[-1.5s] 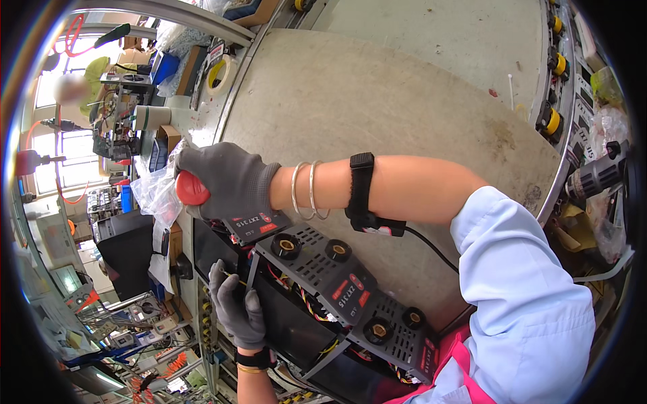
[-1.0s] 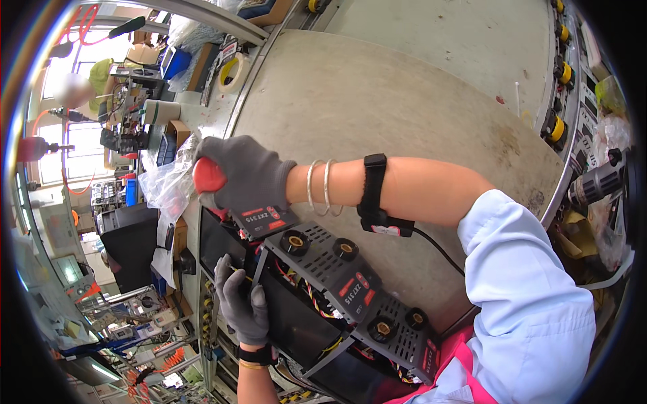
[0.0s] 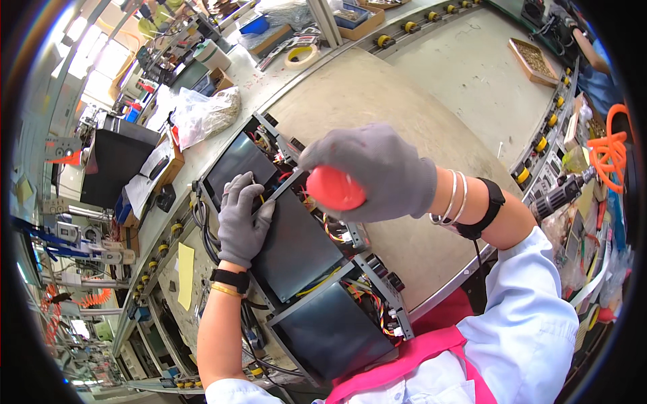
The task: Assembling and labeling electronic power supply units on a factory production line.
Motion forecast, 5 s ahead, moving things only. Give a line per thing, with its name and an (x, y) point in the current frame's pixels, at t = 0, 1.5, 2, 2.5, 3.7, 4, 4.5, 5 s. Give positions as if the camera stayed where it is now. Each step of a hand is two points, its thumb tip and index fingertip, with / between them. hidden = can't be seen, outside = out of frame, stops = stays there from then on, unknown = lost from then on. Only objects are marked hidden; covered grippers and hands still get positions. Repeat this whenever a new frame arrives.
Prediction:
red glue squeeze bottle: (335, 188) (348, 156) (412, 198) (410, 216) (477, 339) (477, 342) (472, 346) (474, 298)
left hand: (271, 203)/(260, 188) (263, 206)/(250, 191) (269, 201)/(256, 186) (271, 203)/(260, 186) (328, 344)/(307, 328) (326, 344)/(307, 328) (322, 342)/(304, 327) (318, 346)/(302, 330)
right hand: (325, 198)/(311, 164) (335, 171)/(338, 135) (399, 221)/(394, 163) (393, 232)/(395, 186) (467, 351)/(485, 322) (470, 353)/(486, 327) (462, 353)/(475, 335) (467, 310)/(491, 271)

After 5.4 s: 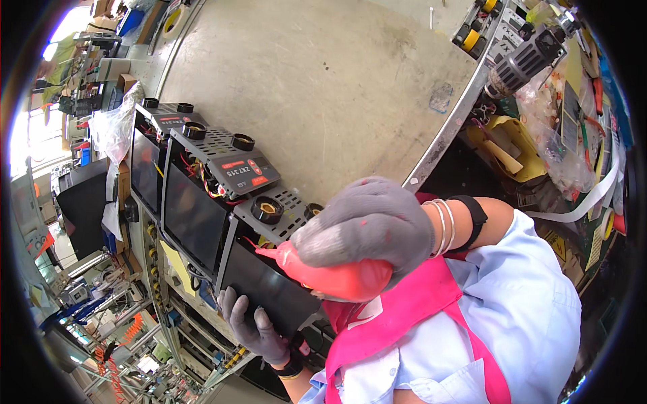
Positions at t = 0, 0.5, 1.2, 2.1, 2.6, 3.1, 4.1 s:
red glue squeeze bottle: (329, 273) (325, 269) (323, 255) (230, 40) outside (110, 130) (139, 147)
open black power supply unit: (154, 157) (154, 157) (154, 157) (165, 153) (152, 149) (147, 169) (160, 157)
left hand: (261, 312)/(245, 299) (259, 315)/(244, 301) (249, 313)/(232, 301) (175, 204)/(179, 202) (128, 186)/(135, 186) (136, 208)/(148, 209) (140, 199)/(157, 200)
right hand: (332, 296)/(309, 252) (328, 293)/(299, 252) (319, 277)/(291, 236) outside/(251, 17) unknown

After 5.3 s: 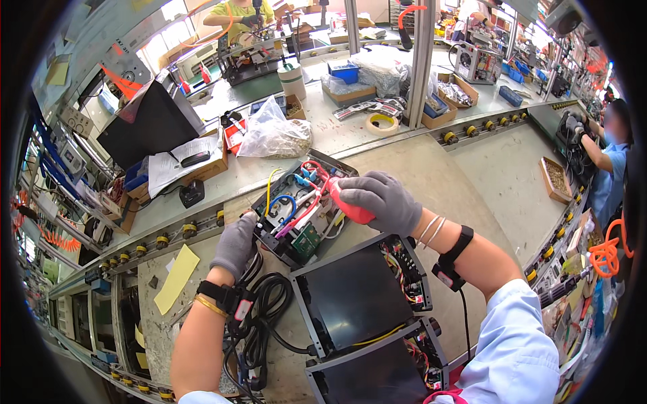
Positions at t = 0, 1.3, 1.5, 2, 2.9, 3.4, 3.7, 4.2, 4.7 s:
red glue squeeze bottle: (350, 203) (384, 214) (407, 214) (512, 299) (544, 296) (464, 278) (441, 271) (436, 267) (448, 283)
open black power supply unit: (359, 294) (359, 294) (359, 294) (359, 294) (366, 261) (355, 259) stops
left hand: (250, 212)/(256, 232) (246, 213)/(255, 230) (244, 212)/(254, 230) (258, 232)/(237, 213) (292, 256)/(300, 273) (281, 257)/(291, 266) (283, 261)/(290, 272) (288, 261)/(294, 269) (289, 262)/(294, 268)
right hand: (359, 212)/(342, 195) (384, 223)/(380, 203) (403, 227)/(409, 201) (509, 323)/(546, 283) (557, 314)/(567, 273) (453, 287)/(481, 266) (440, 281)/(454, 268) (435, 276)/(445, 261) (445, 295)/(459, 275)

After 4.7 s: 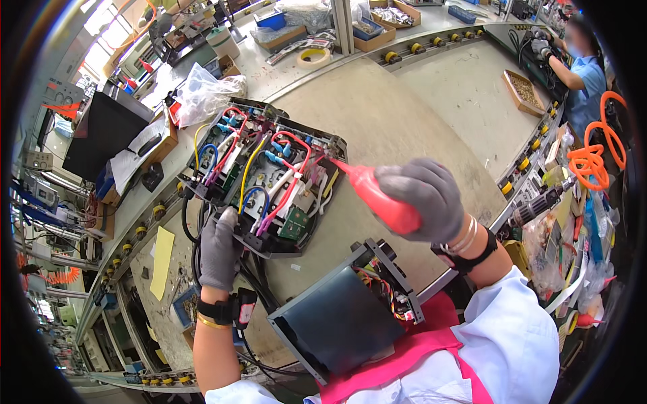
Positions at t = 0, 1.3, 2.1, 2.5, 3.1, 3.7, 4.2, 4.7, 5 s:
red glue squeeze bottle: (380, 198) (330, 178) (380, 185) (401, 202) (493, 263) (477, 318) (419, 301) (400, 279) (400, 280)
open black power supply unit: (346, 313) (346, 313) (346, 313) (346, 313) (340, 306) (331, 275) stops
left hand: (229, 208)/(238, 214) (234, 209)/(243, 211) (225, 203)/(235, 212) (227, 225)/(217, 215) (338, 363)/(284, 342) (269, 310)/(277, 297) (268, 311)/(270, 289) stops
right hand: (386, 212)/(383, 185) (339, 187)/(322, 170) (383, 197)/(385, 176) (397, 214)/(412, 188) (492, 284)/(524, 238) (461, 327)/(505, 328) (423, 309)/(430, 315) (404, 288)/(408, 287) (402, 289)/(405, 287)

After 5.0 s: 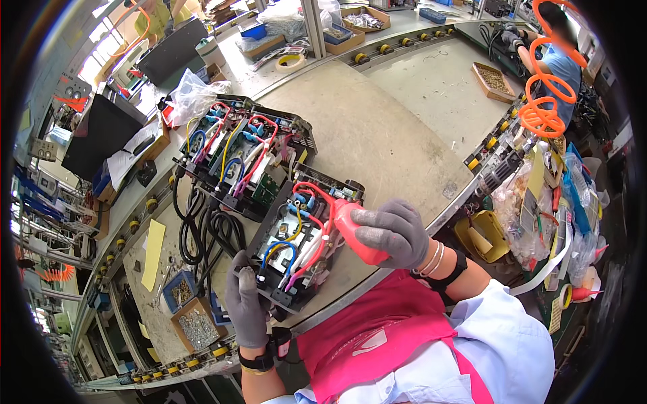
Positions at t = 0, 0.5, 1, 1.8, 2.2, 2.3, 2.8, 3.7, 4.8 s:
red glue squeeze bottle: (357, 231) (367, 245) (369, 252) (420, 255) (402, 242) (402, 243) (450, 220) (474, 214) (542, 276)
left hand: (243, 271)/(246, 258) (243, 271)/(246, 257) (245, 270)/(245, 255) (238, 268)/(242, 253) (229, 272)/(235, 256) (225, 275)/(237, 262) (225, 281)/(230, 259) (230, 280)/(219, 270) (234, 282)/(236, 259)
right hand: (363, 245)/(359, 233) (377, 257)/(367, 250) (377, 260)/(368, 254) (412, 270)/(433, 243) (391, 254)/(400, 235) (391, 253)/(401, 234) (458, 226)/(470, 188) (503, 210)/(484, 198) (546, 253)/(556, 247)

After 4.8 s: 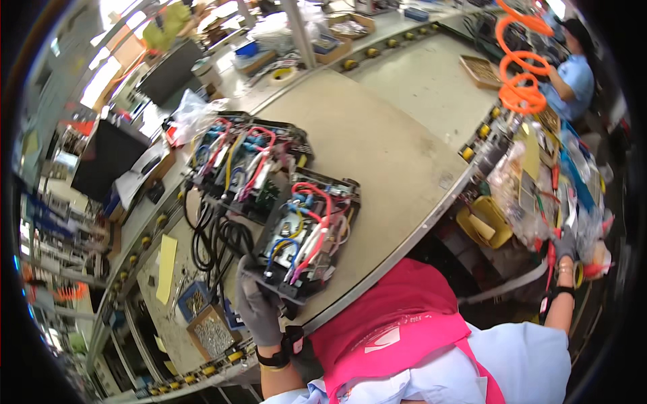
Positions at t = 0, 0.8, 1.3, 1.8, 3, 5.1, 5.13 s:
open black power supply unit: (212, 151) (212, 151) (217, 152) (212, 180) (234, 231) stops
open black power supply unit: (259, 167) (259, 167) (259, 167) (280, 166) stops
open black power supply unit: (307, 235) (316, 227) (321, 226) (361, 168) (346, 139) (344, 131) (346, 130)
bundle of black power cords: (219, 242) (226, 255) (228, 254) (273, 278) (325, 272) stops
left hand: (243, 280)/(245, 261) (196, 217)/(185, 213) (202, 220)/(201, 223) (244, 249)/(259, 250) (340, 281)/(335, 273) (277, 277)/(262, 265) (278, 277)/(263, 265)
right hand: (554, 234)/(563, 227) (290, 327)/(278, 285) (281, 314)/(256, 304) (389, 258)/(362, 256) (357, 177)/(363, 149) (373, 175)/(361, 150) (374, 172)/(361, 150)

